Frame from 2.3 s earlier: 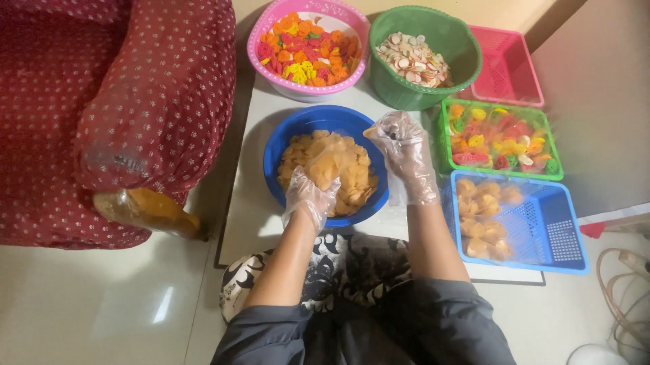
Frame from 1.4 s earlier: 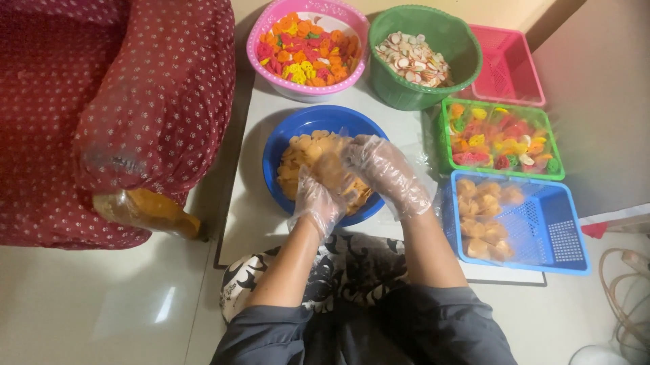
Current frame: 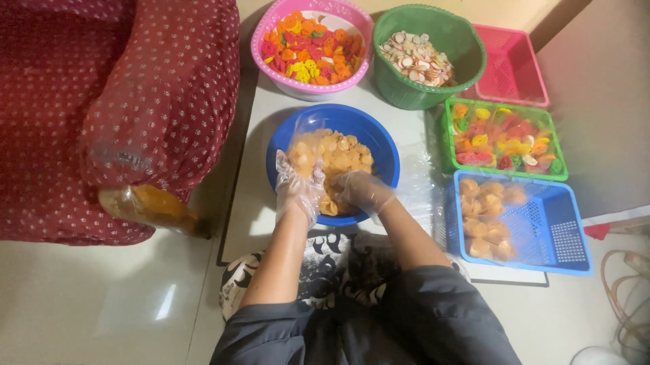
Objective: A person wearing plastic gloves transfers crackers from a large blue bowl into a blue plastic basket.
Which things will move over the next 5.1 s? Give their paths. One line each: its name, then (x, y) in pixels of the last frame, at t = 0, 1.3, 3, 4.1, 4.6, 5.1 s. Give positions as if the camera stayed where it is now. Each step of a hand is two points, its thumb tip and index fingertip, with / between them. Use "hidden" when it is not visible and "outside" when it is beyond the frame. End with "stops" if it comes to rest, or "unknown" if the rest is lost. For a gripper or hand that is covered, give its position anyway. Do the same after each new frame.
clear plastic bag of crackers: (304, 150) (312, 153) (353, 177) (570, 229) (554, 224) (528, 218)
left hand: (324, 164)/(283, 152) (326, 169)/(289, 156) (339, 172)/(342, 172) (596, 210)/(598, 204) (569, 198)/(568, 205) (541, 186)/(542, 191)
right hand: (332, 197)/(330, 190) (342, 208)/(339, 207) (373, 179)/(372, 170) (639, 228)/(636, 221) (605, 216)/(607, 216) (564, 202)/(561, 210)

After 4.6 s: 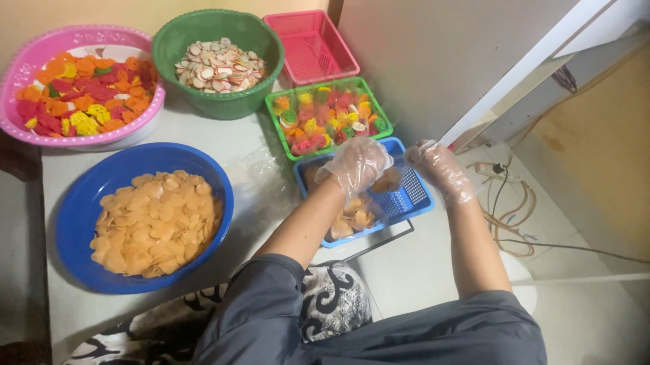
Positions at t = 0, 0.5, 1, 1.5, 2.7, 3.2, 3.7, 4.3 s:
clear plastic bag of crackers: (388, 177) (371, 179) (368, 174) (356, 167) stops
clear plastic bag: hidden hidden hidden hidden (259, 176) (249, 179) (157, 214) (148, 212)
left hand: (376, 156)/(378, 164) (353, 154)/(356, 157) (359, 153)/(357, 148) (287, 170)/(288, 150) (159, 223)/(150, 208) (157, 221)/(149, 203) (133, 215)/(138, 194) (131, 217)/(115, 211)
right hand: (405, 162)/(408, 160) (381, 158)/(382, 166) (385, 168)/(376, 163) (361, 159)/(356, 147) (259, 189)/(262, 192) (241, 167)/(245, 161) (144, 197)/(148, 190) (164, 175)/(167, 174)

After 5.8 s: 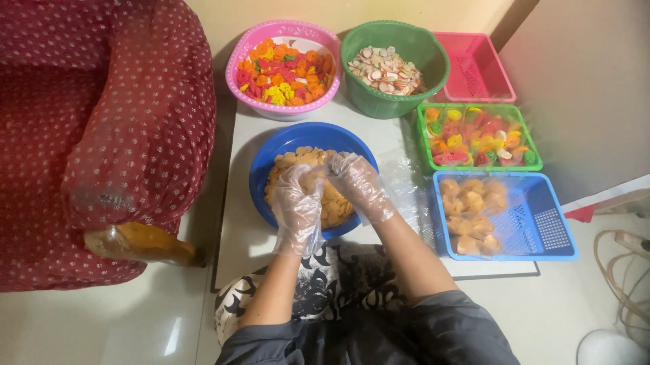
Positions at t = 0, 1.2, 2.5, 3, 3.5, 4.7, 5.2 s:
clear plastic bag: (323, 182) (294, 175) (302, 176) (314, 185) (313, 181) (302, 183) (308, 183)
left hand: (331, 182)/(315, 169) (280, 162)/(275, 154) (299, 174)/(297, 157) (311, 183)/(314, 170) (308, 184)/(310, 168) (298, 181)/(296, 164) (302, 184)/(302, 167)
right hand: (324, 171)/(331, 175) (337, 179)/(330, 173) (338, 183)/(333, 183) (316, 173)/(312, 164) (315, 168)/(308, 158) (319, 226)/(319, 214) (338, 195)/(333, 189)

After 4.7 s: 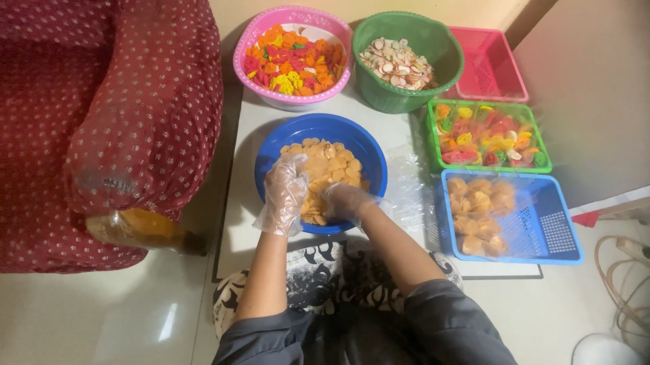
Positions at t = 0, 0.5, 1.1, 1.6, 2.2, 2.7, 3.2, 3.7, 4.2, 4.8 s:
right hand: (324, 218)/(324, 206) (346, 188)/(340, 182) (330, 158)/(332, 148) (331, 196)/(328, 173) (343, 185)/(337, 189) (330, 161)/(327, 150) (334, 148)/(334, 140) (320, 201)/(318, 178) (328, 183)/(328, 170) (312, 167)/(309, 153)

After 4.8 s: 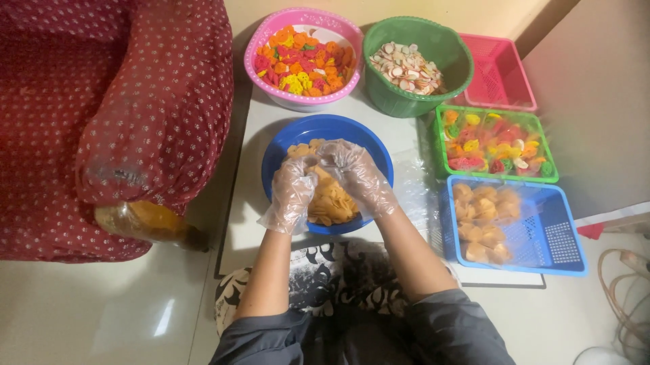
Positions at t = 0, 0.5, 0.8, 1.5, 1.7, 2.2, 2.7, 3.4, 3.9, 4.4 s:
left hand: (314, 175)/(318, 160) (312, 169)/(312, 153) (308, 168)/(305, 151) (306, 171)/(306, 154) (312, 172)/(314, 156) (318, 176)/(322, 164) (314, 175)/(315, 157) (307, 173)/(305, 155) (312, 176)/(314, 158) (319, 178)/(322, 162)
right hand: (318, 168)/(316, 154) (338, 165)/(338, 152) (329, 199)/(331, 183) (340, 189)/(336, 191) (333, 175)/(332, 172) (322, 180)/(319, 176) (342, 157)/(338, 145) (327, 202)/(328, 194) (348, 177)/(342, 167) (328, 165)/(328, 148)

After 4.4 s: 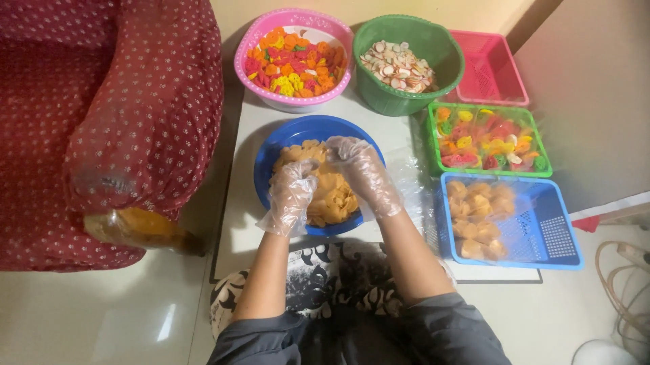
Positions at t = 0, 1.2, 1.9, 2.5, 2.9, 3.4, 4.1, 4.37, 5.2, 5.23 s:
clear plastic bag: (321, 179) (307, 174) (315, 177) (318, 180) (319, 178) (311, 177) (316, 178) (321, 178) (323, 185) (323, 185)
left hand: (314, 178)/(317, 162) (301, 167)/(298, 153) (311, 175)/(311, 160) (311, 176)/(315, 162) (312, 172)/(312, 156) (307, 173)/(308, 156) (311, 174)/(312, 157) (315, 174)/(316, 160) (316, 170)/(313, 155) (315, 170)/(311, 154)
right hand: (322, 166)/(321, 148) (319, 205)/(321, 197) (348, 180)/(348, 178) (320, 168)/(322, 155) (325, 163)/(324, 156) (351, 196)/(356, 198) (356, 175)/(357, 180) (327, 162)/(333, 161) (339, 167)/(342, 173) (338, 164)/(341, 171)

